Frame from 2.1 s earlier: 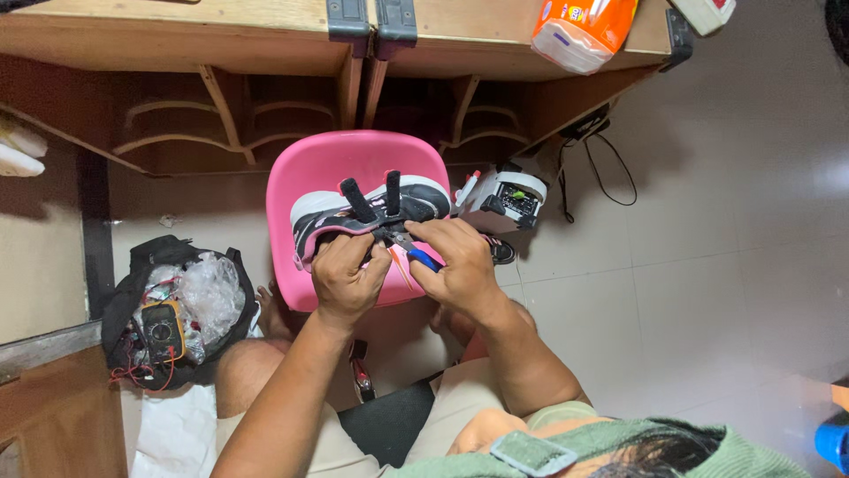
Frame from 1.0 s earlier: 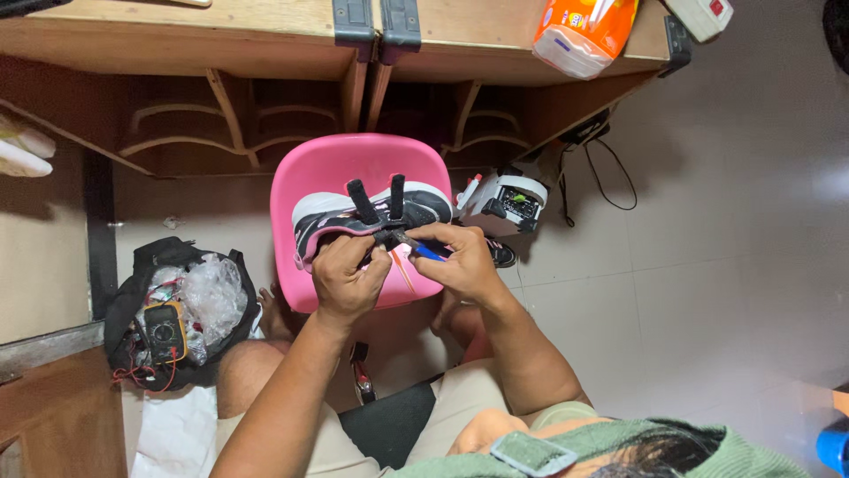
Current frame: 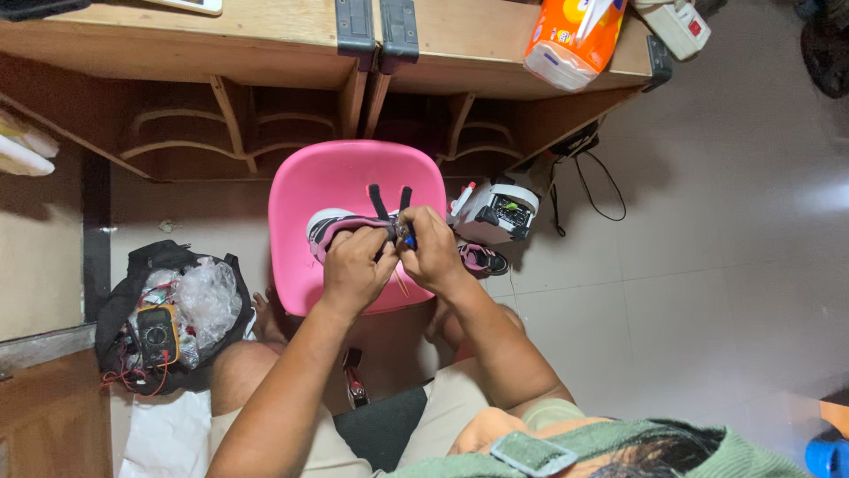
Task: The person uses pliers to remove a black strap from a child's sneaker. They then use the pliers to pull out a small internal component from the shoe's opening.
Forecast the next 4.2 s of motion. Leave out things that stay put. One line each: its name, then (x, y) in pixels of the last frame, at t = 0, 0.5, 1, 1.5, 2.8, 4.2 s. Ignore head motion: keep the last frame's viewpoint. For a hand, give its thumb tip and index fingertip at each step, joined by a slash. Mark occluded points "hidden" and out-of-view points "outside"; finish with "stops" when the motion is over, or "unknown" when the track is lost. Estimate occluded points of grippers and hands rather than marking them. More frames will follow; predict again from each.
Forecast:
black child's sneaker with velcro straps: (366, 228) (349, 217) (344, 194) (358, 191) (413, 176) (383, 189)
blue-handled cutting pliers: (407, 236) (426, 214) (411, 224) (419, 222) (444, 212) (454, 224)
left hand: (392, 248)/(386, 248) (337, 218)/(332, 208) (327, 207)/(325, 199) (342, 211)/(337, 198) outside (367, 201)/(379, 206)
right hand: (404, 239)/(406, 220) (407, 215)/(417, 209) (401, 244)/(408, 213) (392, 230)/(408, 200) (434, 180)/(434, 181) (443, 220)/(444, 189)

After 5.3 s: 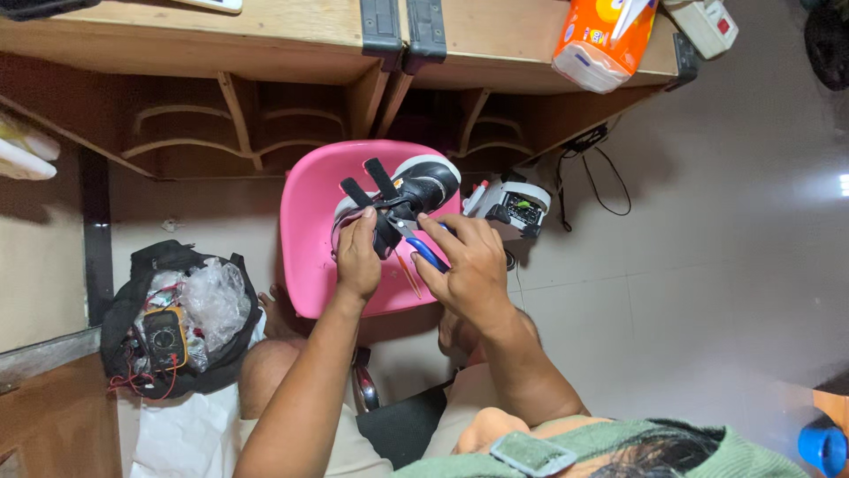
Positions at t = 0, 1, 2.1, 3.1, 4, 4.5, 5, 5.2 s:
blue-handled cutting pliers: (419, 242) (420, 241) (426, 235) (424, 225) (415, 227) (414, 227) (421, 236) (446, 220)
left hand: (367, 212)/(389, 226) (365, 208)/(394, 217) (372, 209)/(402, 216) (373, 207)/(400, 208) (358, 207)/(387, 205) (360, 208)/(387, 203) (362, 204)/(389, 206) (349, 204)/(377, 196)
right hand: (414, 257)/(421, 218) (418, 252)/(419, 219) (435, 243)/(415, 227) (424, 244)/(428, 226) (413, 246)/(415, 225) (411, 247)/(414, 229) (415, 243)/(419, 221) (438, 229)/(441, 201)

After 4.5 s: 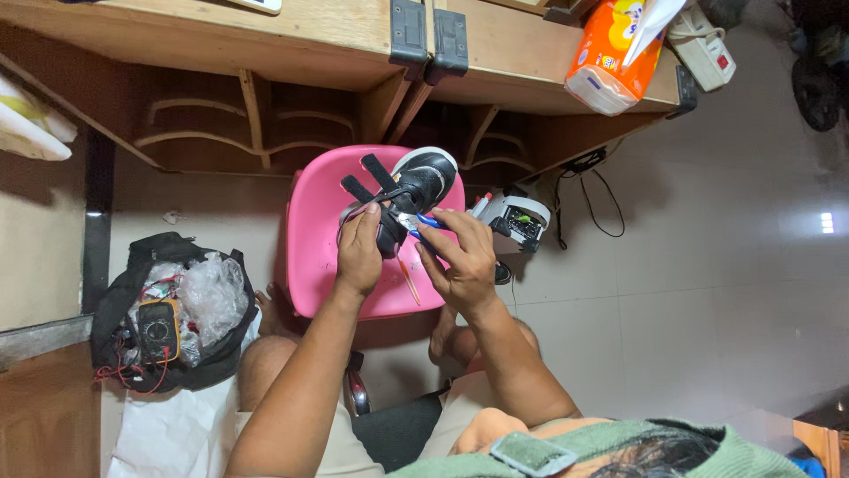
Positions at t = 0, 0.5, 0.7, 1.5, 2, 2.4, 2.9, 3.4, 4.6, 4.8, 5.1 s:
black child's sneaker with velcro straps: (403, 198) (403, 196) (400, 193) (385, 184) (403, 187) (393, 183) (389, 176) (394, 177) (414, 279) (403, 238) (418, 213)
blue-handled cutting pliers: (422, 226) (427, 235) (452, 221) (414, 232) (435, 225) (438, 230) (422, 243) (415, 251) (457, 217) (474, 213) (489, 205)
left hand: (369, 205)/(394, 203) (370, 203)/(396, 207) (359, 201)/(385, 195) (377, 226)/(382, 219) (362, 214)/(381, 199) (372, 212)/(388, 194) (393, 211)/(390, 186) (392, 211)/(387, 192) (392, 210)/(396, 217) (353, 192)/(360, 203) (347, 189)/(362, 212)
right hand: (417, 245)/(422, 227) (421, 242)/(426, 220) (444, 229)/(449, 202) (415, 248)/(416, 221) (434, 233)/(424, 212) (432, 242)/(430, 216) (422, 253)/(411, 232) (431, 245)/(409, 243) (453, 224)/(457, 200) (454, 215)/(460, 204) (457, 213)/(477, 196)

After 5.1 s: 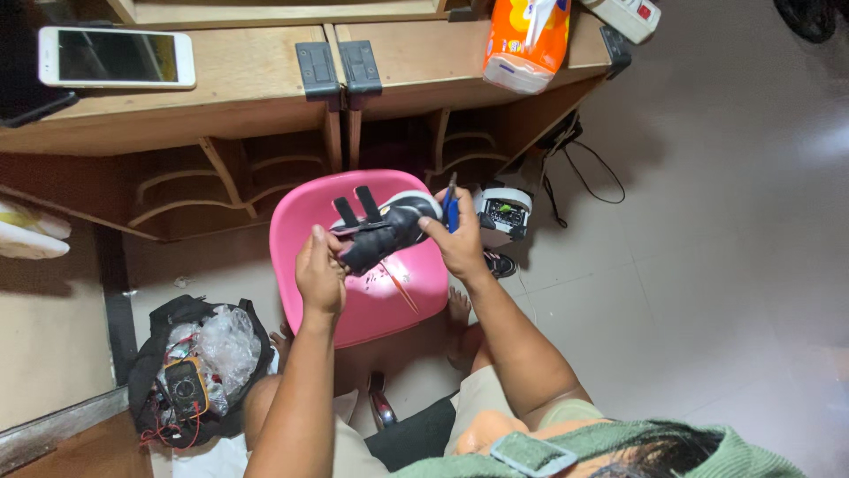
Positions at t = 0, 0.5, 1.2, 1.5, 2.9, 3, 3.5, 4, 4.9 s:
black child's sneaker with velcro straps: (385, 231) (379, 233) (354, 229) (349, 230) (366, 239) (365, 237) (355, 236) (359, 242) (361, 244)
blue-handled cutting pliers: (450, 204) (432, 217) (396, 242) (393, 242) (430, 222) (422, 233) (399, 244) (406, 248) (412, 243)
left hand: (314, 228)/(334, 244) (371, 245)/(380, 243) (365, 244)/(369, 241) (364, 243)/(366, 241) (365, 246)/(369, 240) (365, 246)/(369, 240) (366, 247)/(368, 246) (372, 254)/(371, 261) (368, 252)/(376, 253)
right hand: (421, 220)/(436, 199) (413, 222)/(426, 194) (401, 254)/(393, 225) (400, 256)/(390, 226) (425, 236)/(418, 209) (420, 240)/(415, 215) (408, 254)/(396, 226) (415, 258)/(399, 233) (420, 251)/(407, 226)

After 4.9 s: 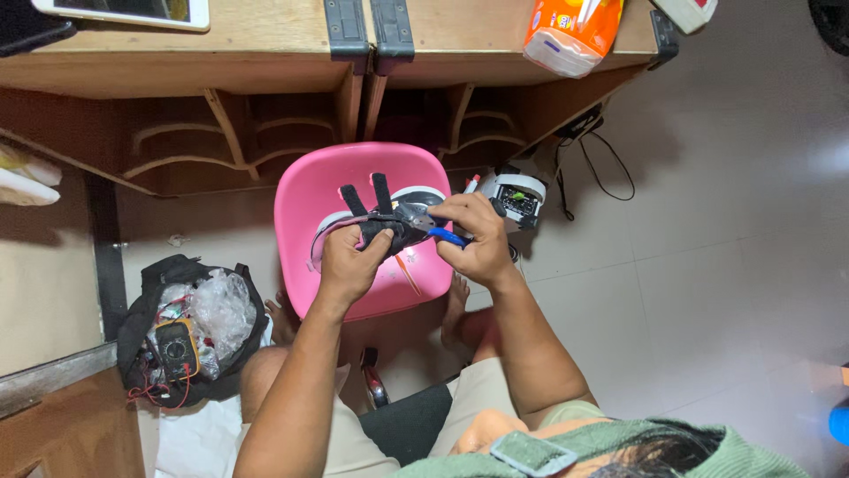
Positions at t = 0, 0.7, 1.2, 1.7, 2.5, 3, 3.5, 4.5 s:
black child's sneaker with velcro straps: (382, 223) (382, 222) (384, 228) (383, 232) (390, 234) (396, 237) (395, 225) (395, 227)
blue-handled cutting pliers: (438, 230) (414, 236) (436, 228) (455, 212) (451, 211) (432, 227) (421, 228) (418, 228)
left hand: (388, 233)/(395, 234) (406, 238)/(394, 248) (402, 235)/(400, 242) (407, 241)/(391, 255) (416, 241)/(401, 212) (398, 229)/(399, 222) (386, 220)/(385, 216) (385, 221)/(383, 217)
right hand: (444, 239)/(436, 211) (423, 237)/(417, 219) (432, 236)/(431, 223) (430, 221)/(442, 212) (425, 224)/(438, 212) (430, 238)/(433, 211) (431, 237)/(428, 208) (434, 239)/(426, 210)

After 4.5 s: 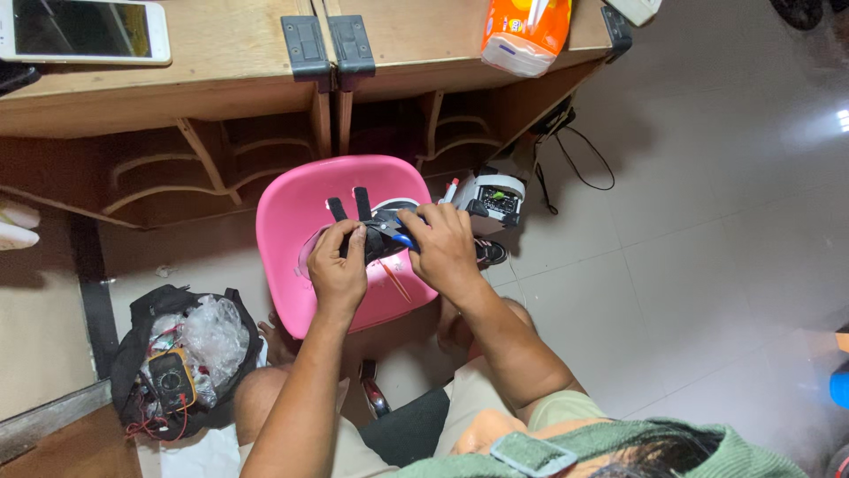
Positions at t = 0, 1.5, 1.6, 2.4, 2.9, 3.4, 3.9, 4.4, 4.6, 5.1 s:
black child's sneaker with velcro straps: (371, 234) (374, 234) (375, 234) (422, 191) (409, 204) (359, 204) (337, 205) stops
blue-handled cutting pliers: (394, 232) (447, 201) (436, 203) (503, 192) (482, 197) (407, 216) (384, 230) (386, 233) (389, 235) (410, 241)
left hand: (360, 229)/(359, 226) (349, 225)/(348, 223) (348, 225)/(347, 222) (353, 252)/(337, 227) (384, 241)/(375, 223) (364, 229)/(358, 218) (357, 227)/(348, 222) (358, 228)/(349, 228) stops
right hand: (411, 242)/(399, 214) (412, 220)/(436, 205) (405, 227)/(428, 208) (463, 192)/(493, 185) (441, 200)/(473, 189) (395, 225)/(412, 188) (388, 243)/(384, 212) (388, 243)/(386, 217) (392, 243)/(390, 220) (405, 250)/(398, 225)

